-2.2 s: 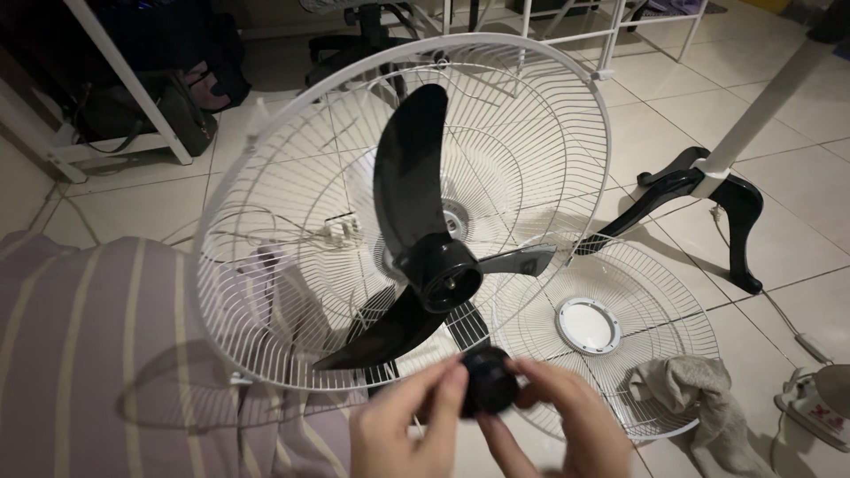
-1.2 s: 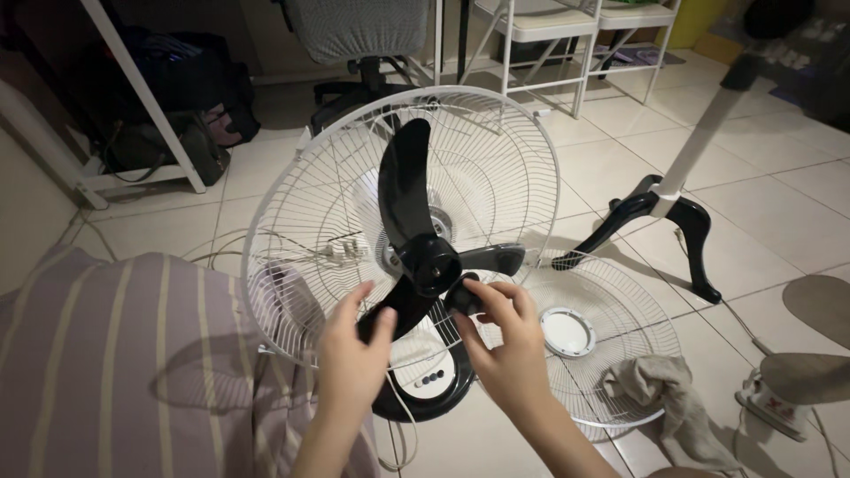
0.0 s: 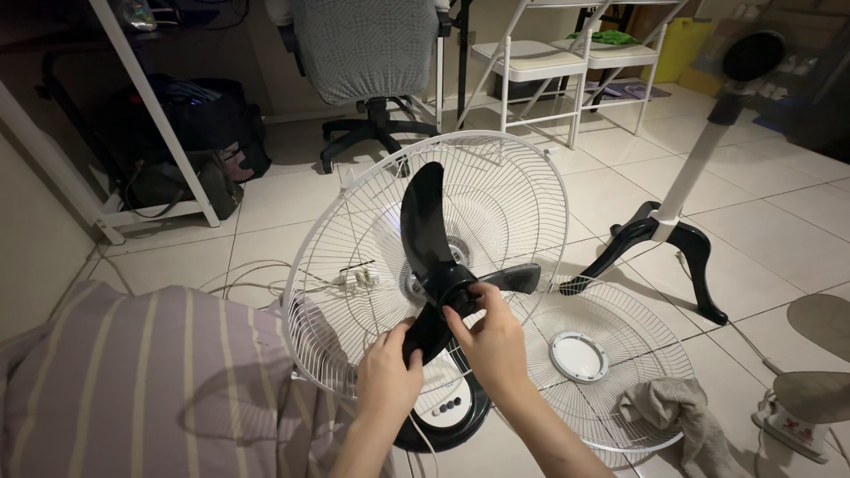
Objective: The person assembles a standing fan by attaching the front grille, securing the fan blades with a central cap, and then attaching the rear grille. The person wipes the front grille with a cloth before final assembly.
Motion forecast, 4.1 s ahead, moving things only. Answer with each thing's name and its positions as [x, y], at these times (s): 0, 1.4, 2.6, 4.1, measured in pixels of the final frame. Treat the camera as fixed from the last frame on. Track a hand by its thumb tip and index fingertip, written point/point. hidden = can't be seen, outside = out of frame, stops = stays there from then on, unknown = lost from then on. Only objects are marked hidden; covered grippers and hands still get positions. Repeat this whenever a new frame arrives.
left hand: [416, 353]/[408, 322] [401, 350]/[377, 310] [400, 355]/[404, 329] [399, 354]/[403, 331]
right hand: [447, 309]/[472, 290] [455, 295]/[476, 312] [454, 297]/[474, 294] [457, 301]/[472, 290]

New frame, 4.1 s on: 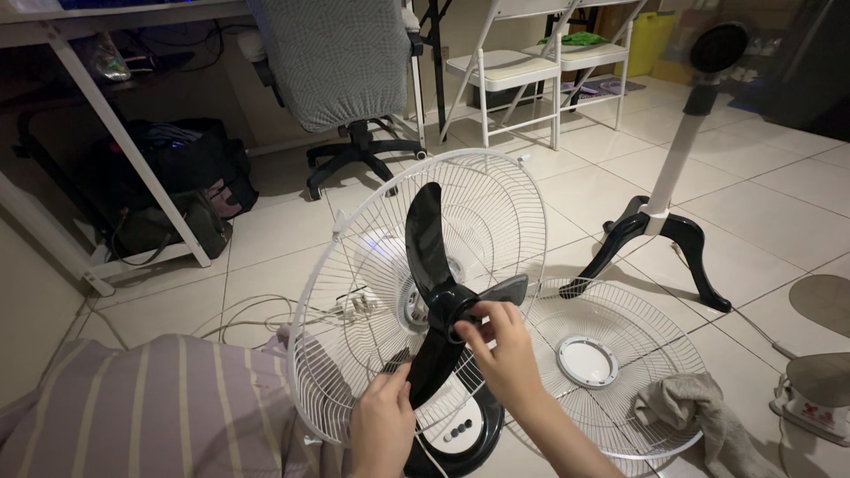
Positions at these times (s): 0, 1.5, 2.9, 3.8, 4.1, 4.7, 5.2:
left hand: [406, 385]/[407, 359] [437, 386]/[425, 323] stops
right hand: [459, 325]/[474, 311] [463, 316]/[480, 310] [466, 320]/[484, 340] [463, 322]/[480, 315] [460, 343]/[466, 314] [450, 341]/[466, 311] [461, 319]/[482, 308]

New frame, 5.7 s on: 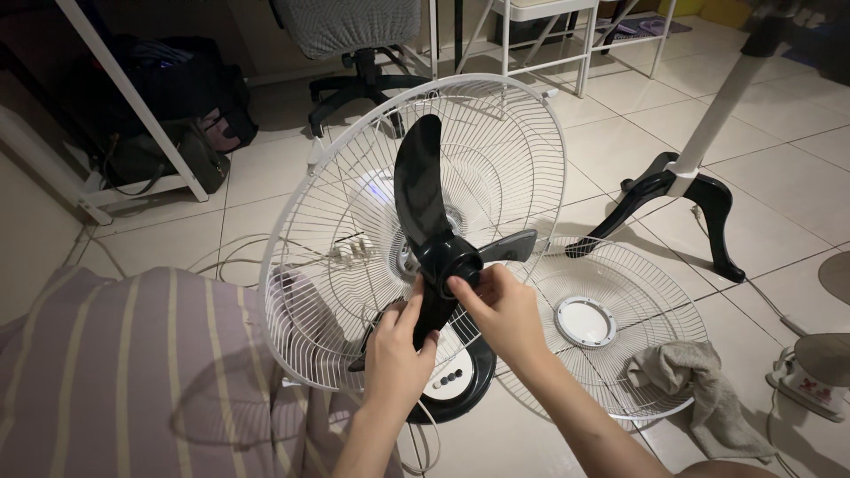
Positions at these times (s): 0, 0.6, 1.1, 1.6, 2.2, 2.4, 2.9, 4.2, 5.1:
left hand: [434, 336]/[418, 275] [435, 333]/[417, 275] [432, 332]/[418, 274] [431, 332]/[418, 272] [416, 316]/[420, 274] [418, 318]/[420, 275] stops
right hand: [450, 283]/[473, 278] [454, 295]/[450, 272] [468, 296]/[487, 269] [457, 290]/[470, 263] [454, 282]/[467, 259] [456, 281]/[472, 257] [456, 287]/[473, 262] [451, 289]/[461, 271] [454, 279]/[482, 266]

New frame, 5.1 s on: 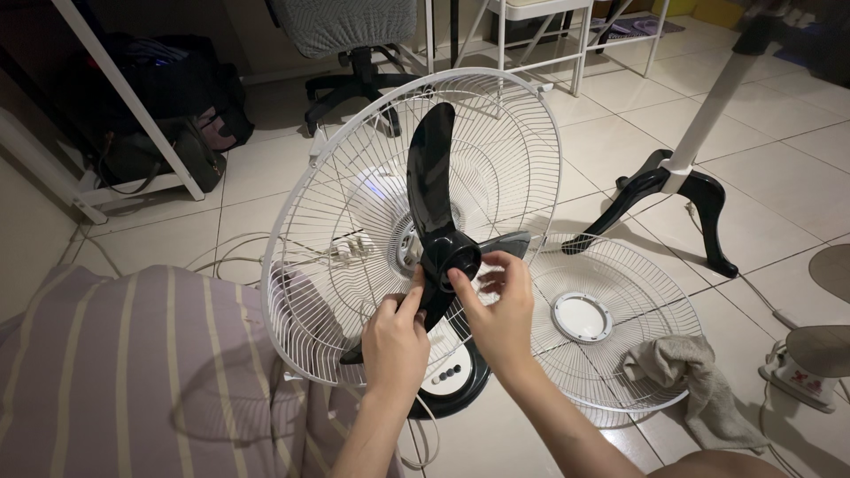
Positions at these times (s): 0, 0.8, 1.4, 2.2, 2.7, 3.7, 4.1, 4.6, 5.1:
black round blade cap: [464, 263] [462, 268] [462, 264] [461, 268] [464, 263] [465, 266] [462, 271] [462, 271] [478, 290]
left hand: [415, 318]/[417, 284] [414, 317]/[419, 272] [414, 318]/[417, 282] [412, 319]/[418, 283] [418, 317]/[417, 284] [420, 317]/[418, 280] [417, 317]/[418, 284] [418, 319]/[416, 284] [471, 315]/[466, 294]
right hand: [454, 274]/[482, 261] [449, 283]/[469, 254] [458, 277]/[479, 260] [453, 287]/[460, 260] [466, 280]/[477, 274] [468, 258]/[470, 286] [451, 285]/[472, 257] [473, 262]/[474, 273] [493, 309]/[486, 280]

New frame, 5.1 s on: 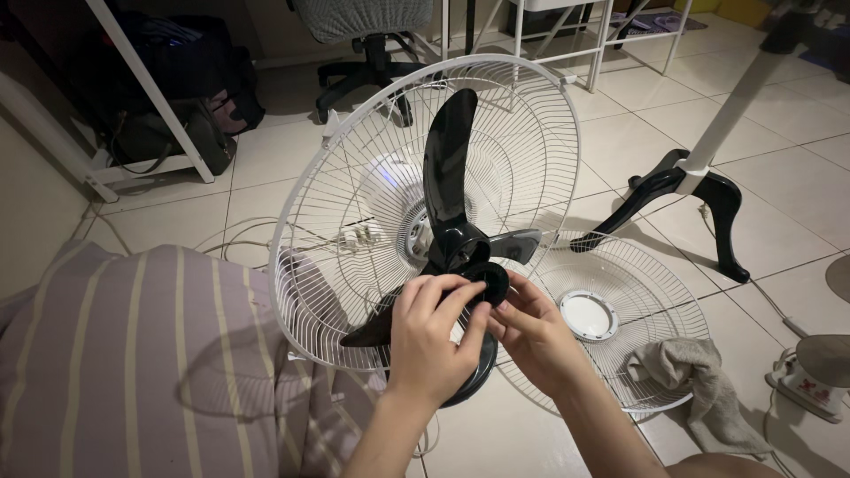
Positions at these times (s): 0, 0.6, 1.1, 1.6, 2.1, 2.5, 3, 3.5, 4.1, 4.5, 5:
black round blade cap: [487, 283] [472, 263] stops
left hand: [480, 307]/[476, 286] [424, 296]/[419, 271] [420, 293]/[423, 272] [420, 294]/[425, 268] [419, 295]/[425, 271] [419, 294]/[424, 269] [419, 293]/[424, 270] [419, 293]/[423, 282] stops
right hand: [501, 302]/[495, 273] [466, 279]/[483, 253] [468, 274]/[482, 249] [465, 270]/[477, 249] [467, 277]/[478, 251] [465, 270]/[477, 247] [464, 276]/[478, 250] [459, 275]/[478, 246] [470, 277]/[474, 252] [466, 273]/[481, 242] [465, 275]/[475, 259]

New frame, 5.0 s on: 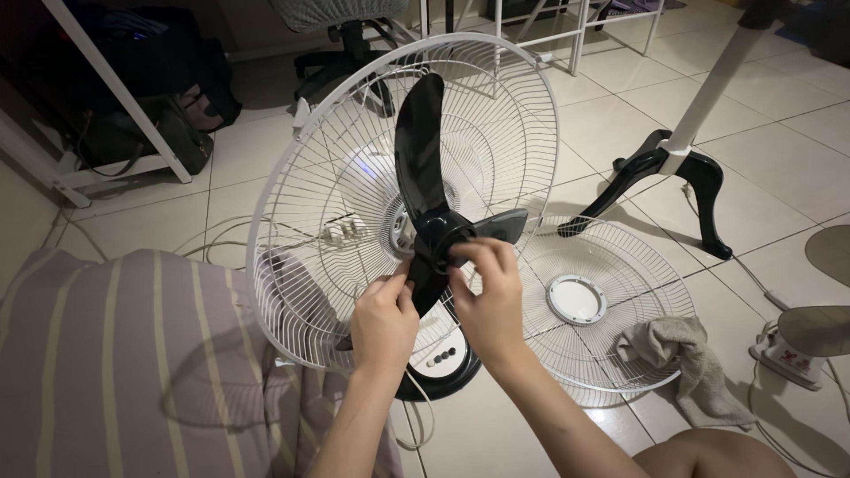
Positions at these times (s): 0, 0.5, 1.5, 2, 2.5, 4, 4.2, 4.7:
right hand: [451, 266]/[460, 250] [447, 261]/[463, 242] [452, 269]/[457, 256] [444, 255]/[465, 246] [446, 247]/[468, 247] [441, 264]/[462, 283] [444, 267]/[482, 288] [462, 271]/[488, 265]

